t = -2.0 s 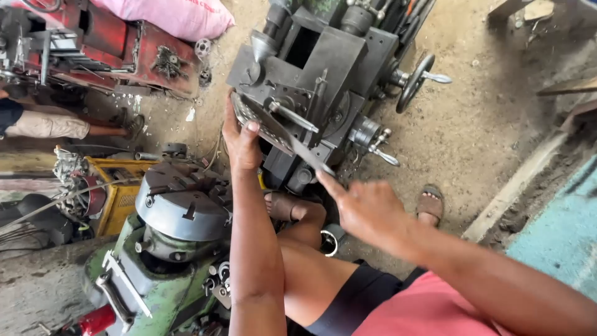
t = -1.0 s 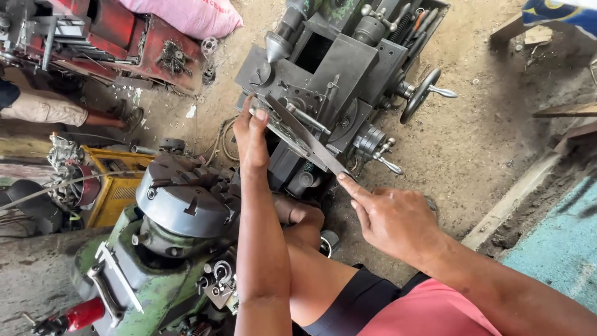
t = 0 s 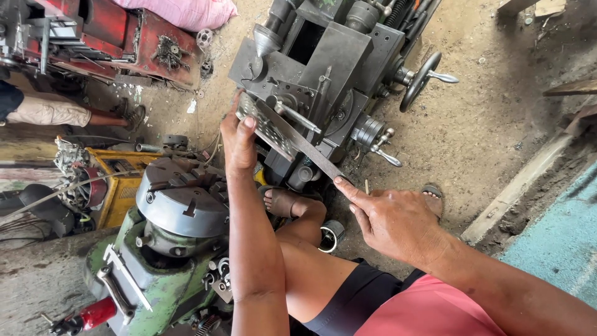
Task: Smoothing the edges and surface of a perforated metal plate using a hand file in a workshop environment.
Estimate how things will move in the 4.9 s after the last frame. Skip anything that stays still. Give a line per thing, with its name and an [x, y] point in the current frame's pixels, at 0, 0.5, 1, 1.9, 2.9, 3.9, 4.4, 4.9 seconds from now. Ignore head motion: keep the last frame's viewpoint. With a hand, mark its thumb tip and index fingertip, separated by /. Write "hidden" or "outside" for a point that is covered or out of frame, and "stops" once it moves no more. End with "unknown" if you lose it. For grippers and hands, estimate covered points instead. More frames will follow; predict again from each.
flat metal hand file with black handle: [315, 156] [316, 176] [306, 156] [306, 168] [301, 167] [288, 148] [296, 161] [282, 142]
left hand: [254, 120]/[248, 91] [235, 124]/[244, 89] [240, 117]/[250, 91] [245, 118]/[225, 97] [238, 117]/[222, 106] [240, 118]/[225, 100] [240, 117]/[226, 103] [240, 120]/[226, 106]
right hand: [357, 207]/[334, 176] [356, 237]/[335, 203] [341, 209]/[320, 176] [339, 230]/[324, 194] [342, 229]/[321, 197] [325, 199]/[300, 167] [342, 221]/[313, 186] [324, 193]/[301, 164]

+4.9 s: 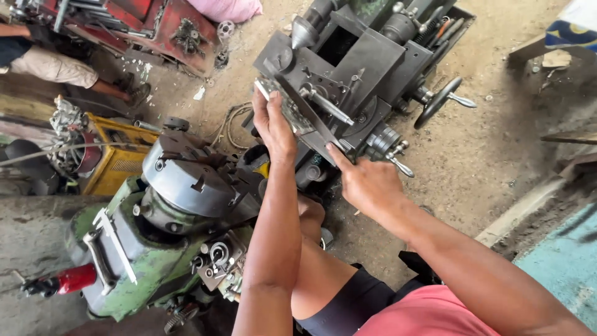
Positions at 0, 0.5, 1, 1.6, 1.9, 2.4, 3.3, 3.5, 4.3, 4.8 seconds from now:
flat metal hand file with black handle: [315, 122] [325, 154] [323, 137] [328, 138] [342, 166] [335, 148] [325, 151] [317, 121] [348, 152] [354, 153]
left hand: [278, 94]/[265, 79] [275, 91]/[262, 76] [278, 92]/[262, 80] [312, 125]/[253, 71] [312, 136]/[261, 73] [319, 145]/[261, 76] [290, 133]/[251, 75] [296, 130]/[253, 69] [292, 100]/[260, 65] [302, 97]/[274, 63]
right hand: [349, 180]/[330, 148] [355, 217]/[335, 185] [359, 191]/[339, 160] [364, 192]/[346, 166] [375, 225]/[359, 193] [370, 210]/[349, 170] [362, 217]/[338, 177] [357, 180]/[333, 143] [389, 210]/[368, 179] [395, 209]/[373, 179]

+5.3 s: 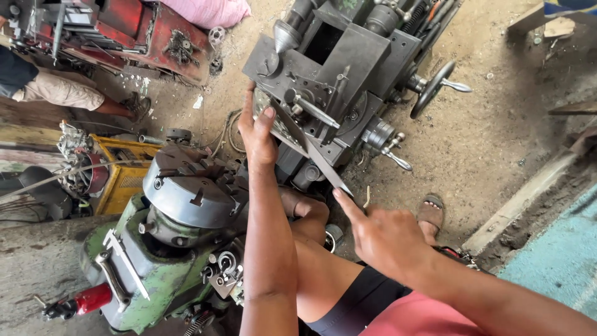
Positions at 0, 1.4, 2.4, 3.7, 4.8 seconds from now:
flat metal hand file with black handle: [322, 164] [321, 170] [309, 156] [309, 141] [305, 138]
left hand: [271, 111]/[253, 81] [265, 114]/[248, 87] [263, 115]/[249, 87] [256, 107]/[251, 85] [253, 107]/[247, 86]
right hand: [359, 227]/[338, 190] [355, 232]/[335, 197] [339, 211]/[325, 183] [349, 196]/[329, 166] [347, 185]/[322, 165]

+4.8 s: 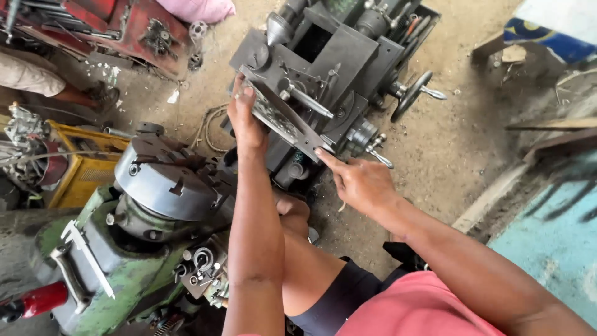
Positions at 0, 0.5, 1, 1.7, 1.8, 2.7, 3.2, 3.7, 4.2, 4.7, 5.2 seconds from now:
flat metal hand file with black handle: [299, 125] [300, 135] [323, 158] [310, 147] [310, 141] [314, 147] [334, 164] [318, 131] [310, 112] [301, 106] [351, 99]
left hand: [252, 86]/[244, 68] [303, 133]/[227, 72] [302, 138]/[237, 68] [298, 133]/[239, 66] [302, 133]/[243, 66] [296, 129]/[234, 72] [286, 127]/[253, 80] [279, 109]/[243, 74] [278, 105]/[244, 73] [279, 108]/[248, 73] [270, 116]/[224, 74]
right hand: [339, 174]/[315, 152] [337, 189]/[315, 164] [359, 210]/[333, 181] [345, 202]/[323, 175] [347, 190]/[323, 162] [345, 196]/[326, 168] [369, 220]/[358, 197] [347, 198]/[342, 171] [333, 174]/[330, 148] [320, 164]/[316, 139] [366, 172]/[369, 148]

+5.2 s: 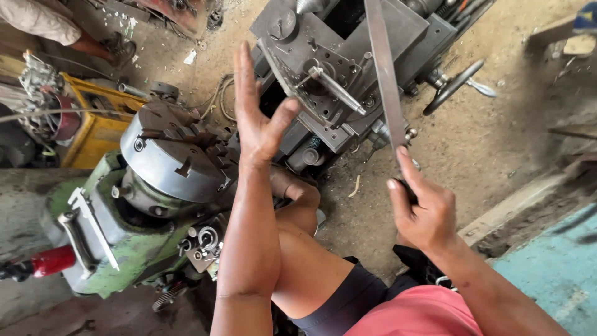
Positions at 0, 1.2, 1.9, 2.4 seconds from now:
flat metal hand file with black handle: [389, 91] [466, 110] [462, 113] [461, 115]
left hand: [291, 107]/[240, 47] [355, 120]/[305, 78] [352, 114]/[313, 63] [356, 114]/[318, 61]
right hand: [393, 180]/[402, 153] [463, 180]/[486, 151] [464, 181]/[482, 154] [461, 183]/[480, 150]

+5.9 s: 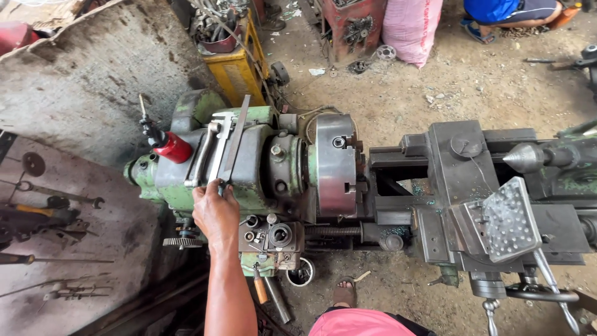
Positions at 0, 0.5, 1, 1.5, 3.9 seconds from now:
flat metal hand file with black handle: [236, 144] [246, 144] [279, 147] hidden hidden
left hand: [228, 188]/[220, 182] [251, 185]/[250, 184] [349, 195]/[348, 198] [592, 277]/[576, 204] outside

